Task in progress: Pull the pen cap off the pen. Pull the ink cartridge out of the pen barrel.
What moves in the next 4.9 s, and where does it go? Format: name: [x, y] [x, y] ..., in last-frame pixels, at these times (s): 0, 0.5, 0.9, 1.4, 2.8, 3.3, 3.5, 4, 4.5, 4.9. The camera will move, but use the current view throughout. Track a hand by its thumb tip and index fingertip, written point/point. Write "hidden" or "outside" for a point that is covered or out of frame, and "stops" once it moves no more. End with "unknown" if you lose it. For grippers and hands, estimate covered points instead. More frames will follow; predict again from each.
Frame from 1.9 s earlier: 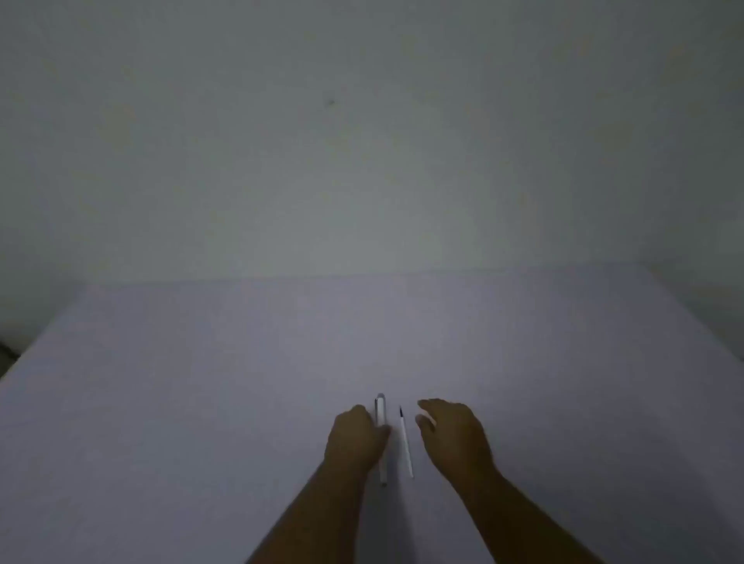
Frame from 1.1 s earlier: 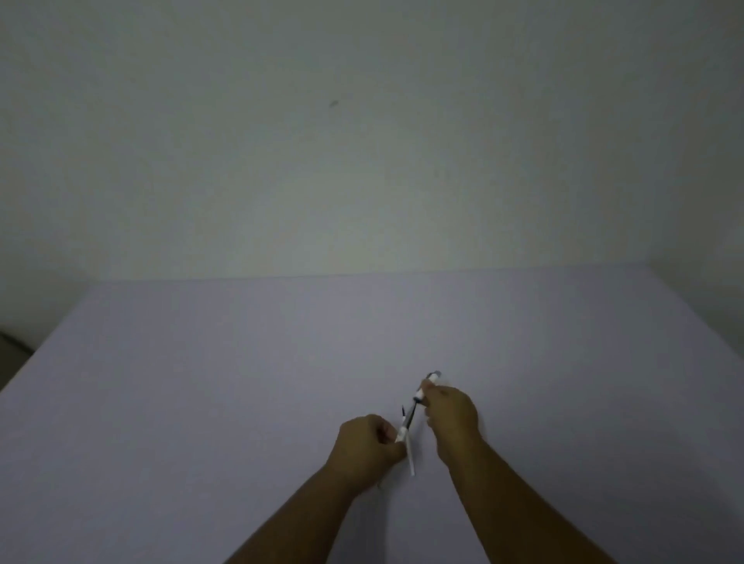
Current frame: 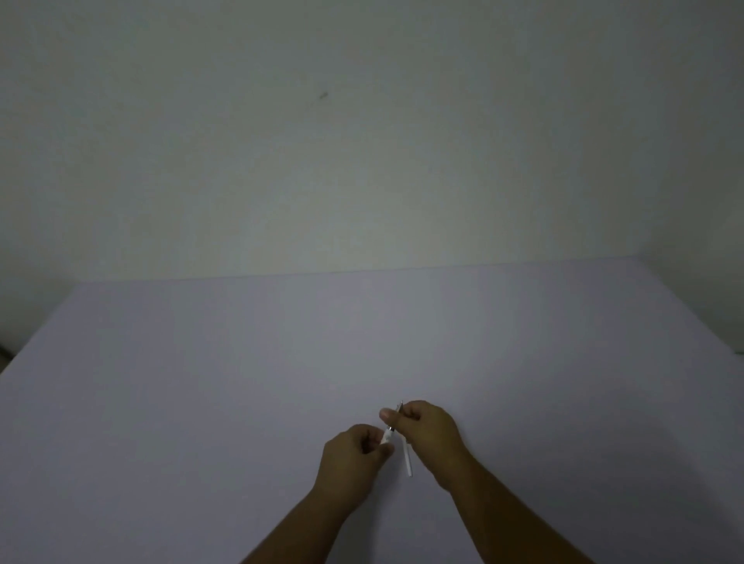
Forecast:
white pen barrel: [385, 440] [391, 428] [385, 420] [388, 410] [387, 410] [384, 418] [379, 423] [377, 423] [393, 427] [385, 429]
silver pen grip section: [394, 420] [408, 409] [407, 399] [407, 393] [419, 376] [441, 412] [438, 418] [433, 432] stops
translucent ink cartridge: hidden hidden hidden hidden [405, 397] [402, 395] [398, 400] [397, 400] [464, 379] [455, 449]
left hand: [388, 441]/[387, 443] [390, 423]/[398, 432] [384, 411]/[389, 429] [385, 401]/[392, 414] [389, 402]/[401, 393] [382, 418]/[397, 414] [378, 426]/[392, 420] [376, 427]/[388, 420] [394, 423]/[401, 423] [384, 432]/[395, 425]
right hand: [382, 407]/[397, 430] [399, 404]/[399, 411] [401, 396]/[397, 392] [402, 386]/[397, 388] [409, 369]/[420, 350] [438, 409]/[439, 401] [434, 425]/[432, 420] [443, 413]/[437, 404] [462, 370]/[455, 374] [448, 430]/[457, 429]

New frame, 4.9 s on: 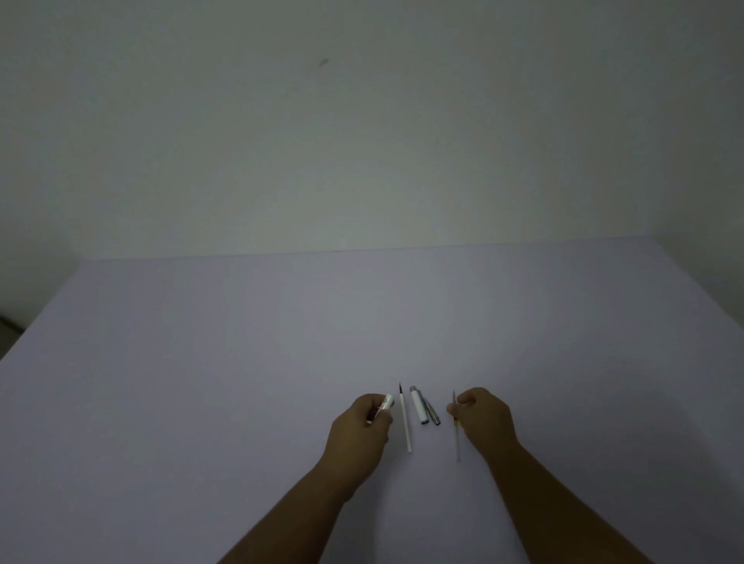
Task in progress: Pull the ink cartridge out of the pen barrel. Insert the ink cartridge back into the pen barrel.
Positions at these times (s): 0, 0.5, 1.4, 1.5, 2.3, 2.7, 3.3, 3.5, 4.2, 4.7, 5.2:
white pen barrel: [385, 406] [372, 402] [381, 411] [384, 411] [398, 402] [381, 403] [388, 411] [390, 413] [397, 405] stops
silver pen grip section: [432, 412] hidden hidden hidden hidden [429, 409] [421, 346] [419, 356] [410, 379] [418, 384] [413, 386]
translucent ink cartridge: [456, 427] hidden hidden hidden hidden hidden [454, 444] stops
white ink cartridge: [405, 419] [405, 419] [411, 374] [413, 374] [407, 388] [391, 379] [401, 388] [403, 391] hidden hidden hidden
left hand: [384, 409]/[395, 402] [374, 401]/[377, 392] [383, 411]/[386, 403] [385, 409]/[388, 402] [401, 402]/[405, 393] [386, 403]/[388, 387] [394, 407]/[401, 386] [395, 409]/[403, 387] [398, 403]/[400, 397] stops
right hand: [449, 408]/[459, 408] [414, 397]/[422, 407] [409, 380]/[405, 387] [409, 382]/[406, 388] [406, 374]/[406, 389] [440, 400]/[441, 410] [421, 347]/[420, 344] [418, 352]/[418, 350] [394, 373]/[404, 379] [400, 364]/[415, 382] [400, 371]/[408, 385]

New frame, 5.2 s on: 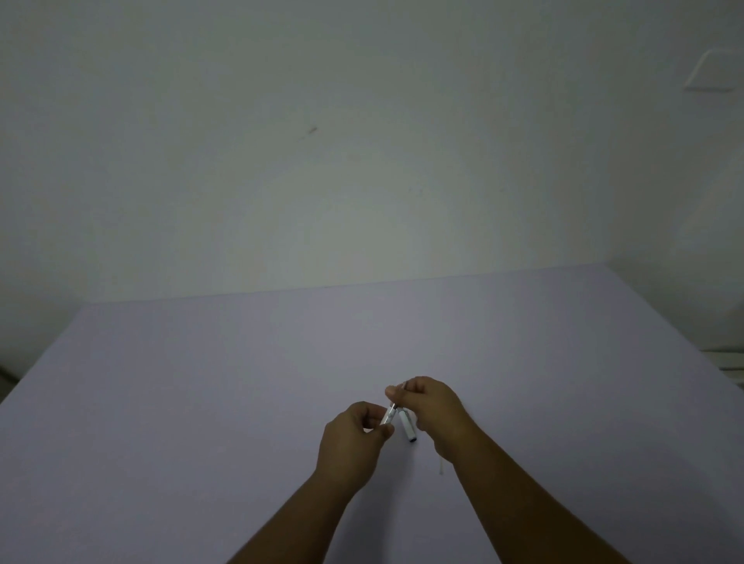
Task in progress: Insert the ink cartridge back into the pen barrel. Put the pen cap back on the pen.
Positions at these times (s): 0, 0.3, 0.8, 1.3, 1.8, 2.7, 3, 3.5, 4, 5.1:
white pen barrel: [386, 420] [386, 419] [386, 420] [388, 421] [388, 419] [365, 419] [375, 422] [388, 422] [385, 434] [388, 457]
white pen cap with clip: [408, 426] [408, 426] [408, 426] [408, 426] [408, 426] [398, 404] [394, 365] [403, 372] [395, 390] [383, 412]
silver pen grip section: [398, 399] [397, 397] [397, 399] [399, 401] [399, 398] [370, 395] [382, 398] [394, 401] hidden hidden
translucent ink cartridge: [441, 464] [441, 464] [441, 464] [441, 464] [441, 464] [441, 464] [441, 464] [441, 464] [441, 464] [413, 436]
left hand: [388, 420]/[389, 414] [387, 419]/[387, 414] [388, 423]/[387, 418] [390, 424]/[390, 419] [391, 422]/[390, 419] [370, 424]/[369, 421] [381, 426]/[379, 422] [391, 426]/[391, 424] [389, 423]/[390, 425] [394, 440]/[385, 442]
right hand: [385, 387]/[393, 398] [384, 385]/[391, 396] [385, 390]/[387, 398] [384, 388]/[398, 406] [389, 395]/[390, 397] [397, 402]/[406, 415] [394, 365]/[391, 367] [403, 373]/[401, 374] [393, 390]/[389, 395] [420, 438]/[421, 443]

